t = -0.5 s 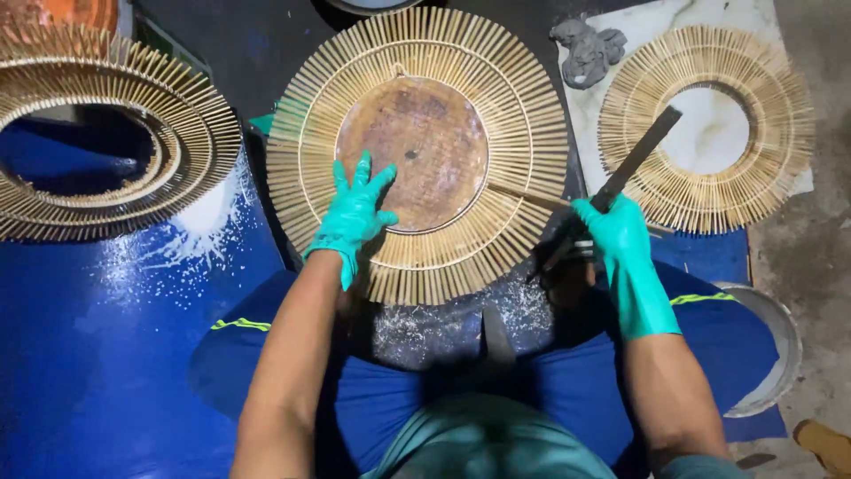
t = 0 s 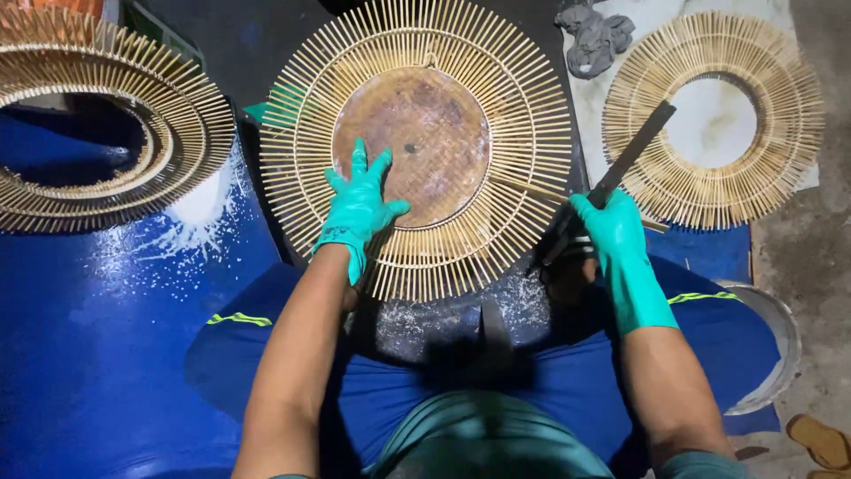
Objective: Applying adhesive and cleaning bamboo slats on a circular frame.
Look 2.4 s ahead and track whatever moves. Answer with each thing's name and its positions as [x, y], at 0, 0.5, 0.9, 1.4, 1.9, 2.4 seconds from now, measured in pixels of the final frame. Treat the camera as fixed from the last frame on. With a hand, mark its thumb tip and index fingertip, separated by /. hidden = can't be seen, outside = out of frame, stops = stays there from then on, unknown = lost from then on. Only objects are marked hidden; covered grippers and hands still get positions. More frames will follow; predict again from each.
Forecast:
long dark metal blade: [610, 181] [627, 182] [551, 316] [546, 286] [546, 307] [608, 199]
thin bamboo stick: [561, 198] [577, 190] [527, 280] [531, 263] [532, 279] [576, 211]
left hand: [407, 211]/[388, 152] [414, 207]/[385, 154] [426, 203]/[382, 158] [423, 210]/[384, 162] stops
right hand: [574, 199]/[581, 203] [597, 197]/[598, 201] [540, 272]/[527, 274] [544, 266]/[531, 268] [546, 263]/[542, 247] [568, 210]/[642, 181]

